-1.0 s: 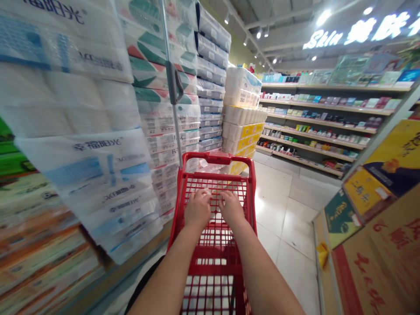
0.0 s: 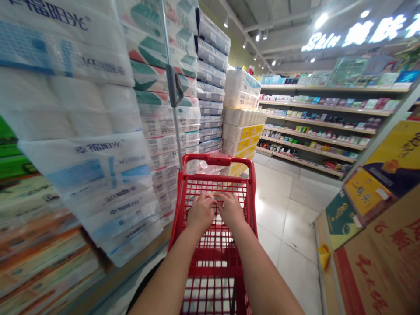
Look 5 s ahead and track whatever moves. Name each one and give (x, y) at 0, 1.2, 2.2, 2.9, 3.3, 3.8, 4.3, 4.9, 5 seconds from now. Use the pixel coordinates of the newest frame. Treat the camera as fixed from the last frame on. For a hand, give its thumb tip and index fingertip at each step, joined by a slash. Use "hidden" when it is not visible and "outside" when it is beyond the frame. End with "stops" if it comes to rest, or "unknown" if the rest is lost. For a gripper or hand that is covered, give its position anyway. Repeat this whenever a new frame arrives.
small white cleaning cloth: (212, 199) (210, 207) (212, 208) (205, 194) (206, 196) (197, 195) (199, 195) stops
left hand: (207, 208)/(214, 204) (209, 209)/(214, 207) (207, 209)/(214, 206) (202, 205)/(211, 198) (204, 207)/(211, 200) (203, 206)/(206, 201) (211, 210)/(216, 206) (201, 206)/(205, 204) (203, 207)/(208, 205)

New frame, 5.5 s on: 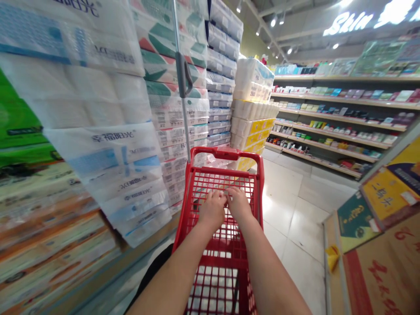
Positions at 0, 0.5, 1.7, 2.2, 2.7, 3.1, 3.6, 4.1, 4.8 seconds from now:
small white cleaning cloth: hidden hidden (227, 193) (229, 189) (236, 181) (230, 183) (222, 187) (234, 184) (230, 186)
left hand: (217, 204)/(223, 201) (209, 197)/(212, 193) (219, 201)/(221, 185) (222, 205)/(220, 201) (226, 202)/(220, 201) (224, 204)/(219, 202) (224, 205)/(219, 202) (224, 204)/(219, 202) (227, 205)/(223, 202)
right hand: (228, 195)/(223, 191) (228, 195)/(223, 191) (225, 197)/(226, 183) (229, 195)/(233, 177) (236, 186)/(238, 176) (235, 192)/(229, 179) (230, 194)/(224, 182) (235, 192)/(233, 181) (234, 197)/(228, 185)

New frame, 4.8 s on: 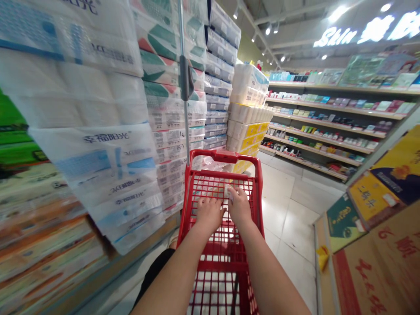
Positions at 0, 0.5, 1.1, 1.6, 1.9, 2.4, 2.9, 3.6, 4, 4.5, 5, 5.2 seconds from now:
small white cleaning cloth: (228, 190) (243, 205) (233, 205) (240, 201) (235, 201) (225, 205) (231, 198) (230, 201) (223, 203) (234, 202) (221, 206) (234, 199)
left hand: (224, 209)/(220, 206) (233, 204)/(231, 206) (226, 210)/(225, 203) (224, 208)/(224, 203) (223, 207)/(222, 202) (220, 204)/(219, 200) (216, 203)/(217, 197) stops
right hand: (231, 200)/(226, 189) (247, 216)/(240, 201) (240, 215)/(232, 202) (243, 212)/(239, 198) (238, 212)/(231, 200) (230, 210)/(224, 202) (232, 206)/(229, 197) (231, 208)/(227, 199) (229, 210)/(221, 201) (234, 209)/(229, 202) (229, 212)/(221, 204) (236, 209)/(230, 199)

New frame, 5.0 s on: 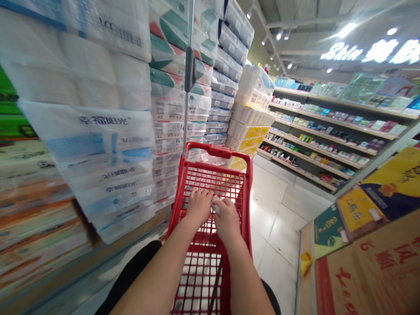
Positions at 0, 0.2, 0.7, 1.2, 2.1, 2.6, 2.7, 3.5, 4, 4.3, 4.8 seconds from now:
small white cleaning cloth: (216, 204) (229, 198) (215, 206) (231, 200) (217, 205) (233, 201) (230, 202) (217, 205) (230, 202) (232, 201) (217, 208)
right hand: (223, 211)/(216, 202) (230, 208)/(225, 197) (221, 212)/(214, 202) (231, 210)/(227, 198) (224, 213)/(217, 202) (233, 210)/(230, 200) (231, 211)/(227, 200) (222, 212)/(217, 201) (229, 210)/(227, 199) (231, 209)/(228, 200) (224, 214)/(221, 203)

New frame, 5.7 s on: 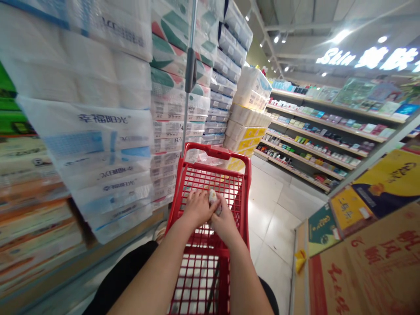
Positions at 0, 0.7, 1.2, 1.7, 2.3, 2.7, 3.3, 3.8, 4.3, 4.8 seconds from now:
small white cleaning cloth: (214, 199) (213, 207) (207, 191) (206, 189) (216, 194) (212, 190) (216, 196) (208, 189) (209, 193) (200, 190)
left hand: (218, 201)/(211, 195) (214, 201)/(211, 195) (216, 206)/(221, 194) (203, 198)/(209, 191) (208, 203)/(217, 199) (206, 200)/(214, 193) (211, 203)/(219, 199) (204, 198)/(211, 193) (204, 201)/(211, 195) (190, 204)/(206, 191)
right hand: (212, 210)/(214, 193) (224, 207)/(223, 194) (229, 203)/(227, 195) (229, 203)/(226, 195) (228, 203)/(224, 195) (227, 202)/(223, 195) (227, 203)/(223, 196) (227, 203)/(223, 196) stops

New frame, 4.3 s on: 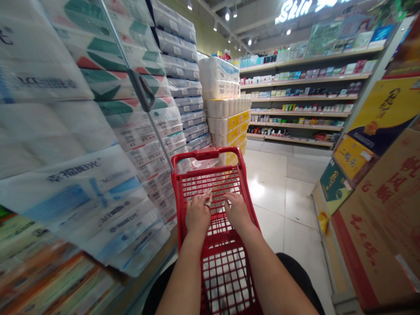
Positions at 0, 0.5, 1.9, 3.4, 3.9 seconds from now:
small white cleaning cloth: (207, 197) (198, 198) (196, 191) (190, 237) (205, 255)
left hand: (205, 206)/(211, 197) (192, 214)/(203, 196) (193, 203)/(205, 190) (185, 254)/(201, 233) (191, 265)/(209, 250)
right hand: (227, 201)/(220, 196) (229, 201)/(222, 195) (225, 205)/(217, 202) (219, 209)/(214, 205) (220, 209)/(214, 206)

